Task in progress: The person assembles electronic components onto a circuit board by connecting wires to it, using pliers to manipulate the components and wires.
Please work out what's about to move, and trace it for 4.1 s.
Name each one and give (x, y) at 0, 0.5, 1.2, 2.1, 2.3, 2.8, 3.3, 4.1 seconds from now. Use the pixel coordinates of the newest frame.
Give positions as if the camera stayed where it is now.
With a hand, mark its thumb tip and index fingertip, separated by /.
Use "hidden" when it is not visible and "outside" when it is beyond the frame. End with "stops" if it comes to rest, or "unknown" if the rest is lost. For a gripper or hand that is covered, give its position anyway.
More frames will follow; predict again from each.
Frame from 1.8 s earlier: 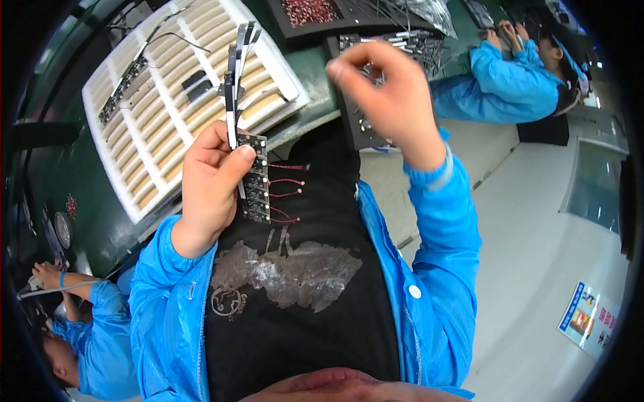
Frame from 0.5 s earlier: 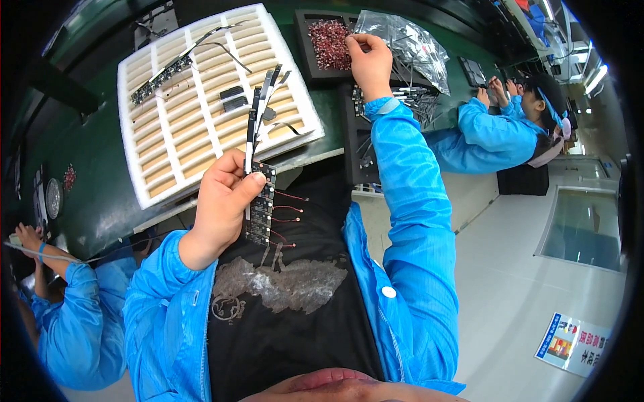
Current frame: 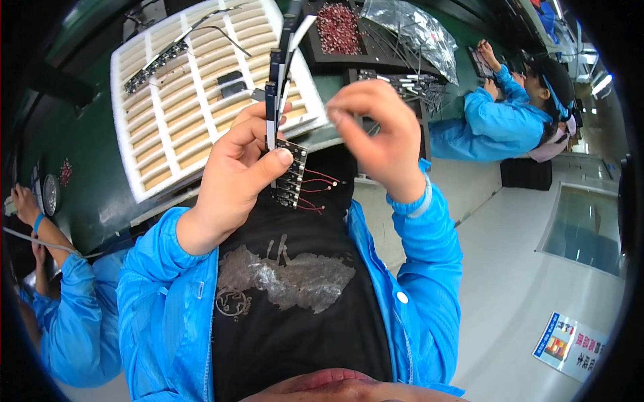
black circuit board panel with flex cables: (290, 175) (304, 198) (296, 196) (311, 196) (302, 190) (304, 194) (302, 199) (299, 197)
small red wire with connector: (350, 51) (315, 152) (315, 149) (339, 151) (331, 176) (326, 177) (325, 179) (321, 175)
left hand: (291, 156)/(283, 145) (305, 179)/(309, 166) (289, 163)/(302, 166) (312, 164)/(311, 164) (307, 172)/(305, 164) (308, 179)/(307, 167) stops
right hand: (339, 112)/(338, 104) (323, 157)/(319, 151) (317, 160)/(307, 153) (336, 155)/(331, 155) (340, 177)/(338, 176) (334, 186)/(336, 181) (337, 186)/(340, 185) (328, 181)/(334, 183)

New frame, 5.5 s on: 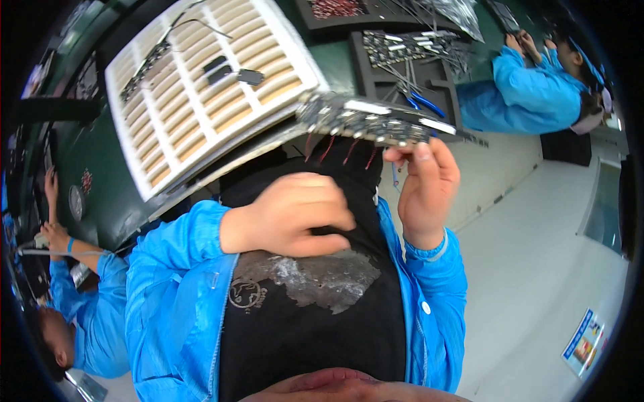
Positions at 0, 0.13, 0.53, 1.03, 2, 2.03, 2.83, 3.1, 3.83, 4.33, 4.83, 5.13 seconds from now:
black circuit board panel with flex cables: (364, 121) (383, 99) (373, 92) (395, 71) (375, 64) (376, 65) (383, 69) (394, 77) (461, 82) (441, 69) (388, 67) (382, 66)
blue-handled pliers: (421, 102) (421, 102) (421, 102) (421, 102) (432, 141) (430, 142) (420, 145) (421, 153) (437, 159) (430, 149) (412, 162) (407, 154)
small circuit board with flex cable: hidden hidden hidden hidden hidden hidden hidden hidden (337, 128) (186, 91) (190, 81) (190, 81)
left hand: (342, 239)/(354, 213) (362, 225)/(378, 183) (399, 175)/(392, 130) (398, 130)/(394, 126) (381, 107)/(373, 105) (382, 107)/(375, 106) (383, 109)/(377, 107) (391, 115)/(387, 117) (322, 122)/(315, 124) (181, 93)/(169, 88) (384, 92)/(382, 72) (386, 96)/(374, 90)
right hand: (413, 147)/(395, 148) (429, 154)/(409, 143) (406, 153)/(379, 135) (375, 164)/(380, 150) (430, 157)/(432, 125) (425, 161)/(427, 127) (416, 166)/(425, 131) (415, 173)/(416, 145) (427, 176)/(419, 153) (421, 166)/(413, 148) (406, 174)/(403, 147) (400, 169)/(402, 138)

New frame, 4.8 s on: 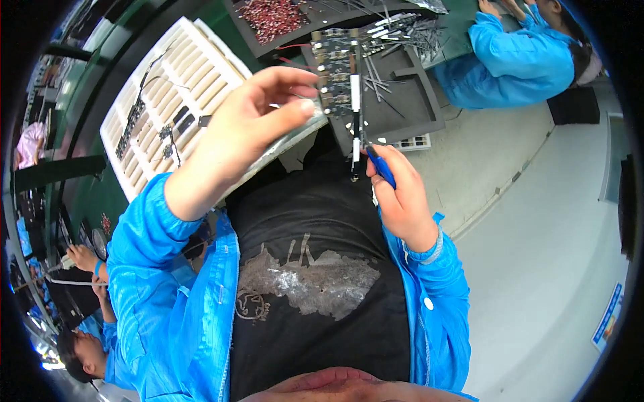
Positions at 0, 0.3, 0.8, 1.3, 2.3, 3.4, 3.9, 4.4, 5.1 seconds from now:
black circuit board panel with flex cables: (335, 72) (322, 75) (330, 81) (340, 67) (338, 69) (330, 100) (282, 98) (168, 112) (145, 123)
blue-handled pliers: (378, 164) (374, 156) (372, 144) (380, 155) (376, 146) (366, 139) (394, 122) (411, 90) (389, 92)
small circuit boards with flex cables: hidden hidden hidden (346, 114) (158, 144) stops
left hand: (314, 106)/(316, 83) (330, 105)/(317, 102) (335, 115)/(323, 113) (342, 113)/(335, 116) (145, 142)/(133, 124) (328, 101)/(317, 106) (279, 101)/(275, 111) (165, 112)/(168, 125) (143, 133)/(151, 123)
right hand: (379, 175)/(370, 149) (372, 172)/(367, 140) (370, 165)/(369, 130) (368, 171)/(351, 151) (375, 162)/(362, 138) (372, 156)/(357, 134) (393, 137)/(381, 118) (422, 105)/(420, 83) (286, 121)/(282, 103)

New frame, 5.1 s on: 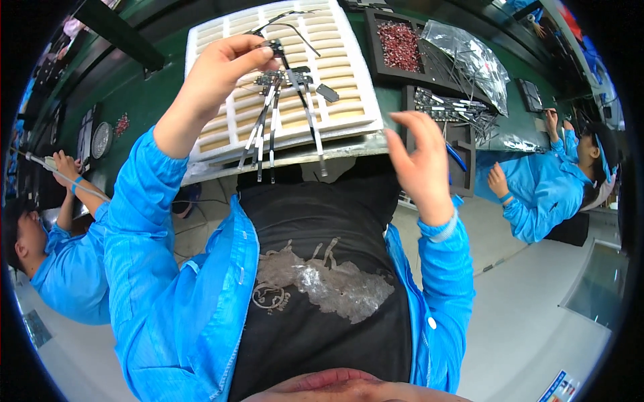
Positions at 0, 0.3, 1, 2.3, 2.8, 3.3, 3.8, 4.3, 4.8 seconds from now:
black circuit board panel with flex cables: (273, 48) (256, 99) (299, 136) (313, 87) (304, 89) (299, 96) (301, 95) (283, 22) hidden
small black speaker module: (327, 93) (330, 90) (341, 126) (365, 103) (349, 99) (343, 105) (343, 107) (281, 44) hidden
left hand: (267, 55)/(274, 54) (247, 110)/(251, 102) (296, 147)/(293, 119) (316, 90)/(307, 82) (308, 96)/(295, 87) (306, 102)/(287, 94) (307, 102)/(295, 94) (294, 16)/(290, 25) outside
right hand: (390, 133)/(396, 119) (328, 94)/(334, 81) (323, 141)/(325, 126) (338, 106)/(339, 108) (330, 104)/(329, 104) (326, 108)/(331, 107) (323, 112)/(335, 110) (328, 102)/(330, 74) (392, 144)/(389, 135)

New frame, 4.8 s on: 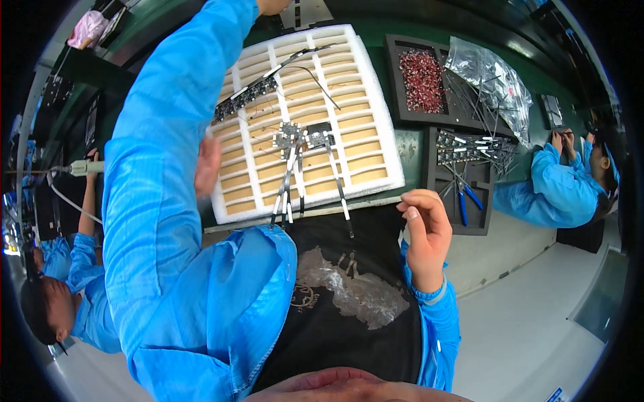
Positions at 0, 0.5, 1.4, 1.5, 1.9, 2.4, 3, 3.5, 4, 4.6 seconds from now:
long circuit board panel with flex cables: (462, 150) (462, 150) (456, 150) (455, 150) (451, 149) (457, 150) (373, 180) (136, 202) hidden hidden
left hand: (286, 3)/(291, 3) (296, 19)/(301, 7) (289, 140)/(290, 114) (288, 138)/(290, 111) (285, 137)/(286, 107) (347, 172)/(360, 142) (345, 205)/(336, 192) (133, 224)/(135, 217) (122, 235)/(131, 220) (324, 154)/(327, 143)
right hand: (409, 208)/(406, 200) (363, 190)/(369, 181) (437, 148)/(444, 135) (462, 157)/(466, 141) (459, 156)/(463, 142) (476, 159)/(475, 155) (393, 198)/(395, 180) (427, 90)/(438, 67) (411, 97)/(420, 82) (426, 73)/(437, 69)

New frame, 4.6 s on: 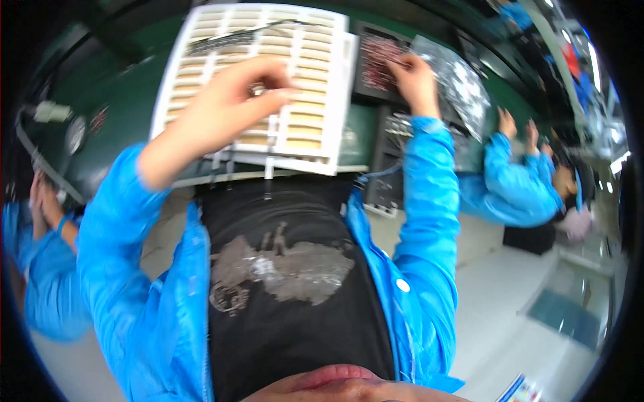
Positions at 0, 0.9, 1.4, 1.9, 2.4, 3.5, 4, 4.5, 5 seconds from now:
bunch of red wires: (390, 66) (400, 57) (409, 46) (416, 45) outside hidden (106, 109) stops
left hand: (288, 97)/(291, 91) (404, 43)/(392, 46) (408, 32)/(409, 54) (416, 29)/(421, 41) outside (117, 89)/(108, 82) (182, 138)/(174, 113) (177, 133)/(159, 100) (249, 107)/(252, 74)
right hand: (392, 62)/(402, 61) (399, 62)/(407, 64) (408, 52)/(414, 54) (406, 46)/(414, 39) (423, 56)/(427, 51) (352, 140)/(361, 125) (337, 136)/(353, 112) (336, 132)/(349, 106) (283, 100)/(291, 88)

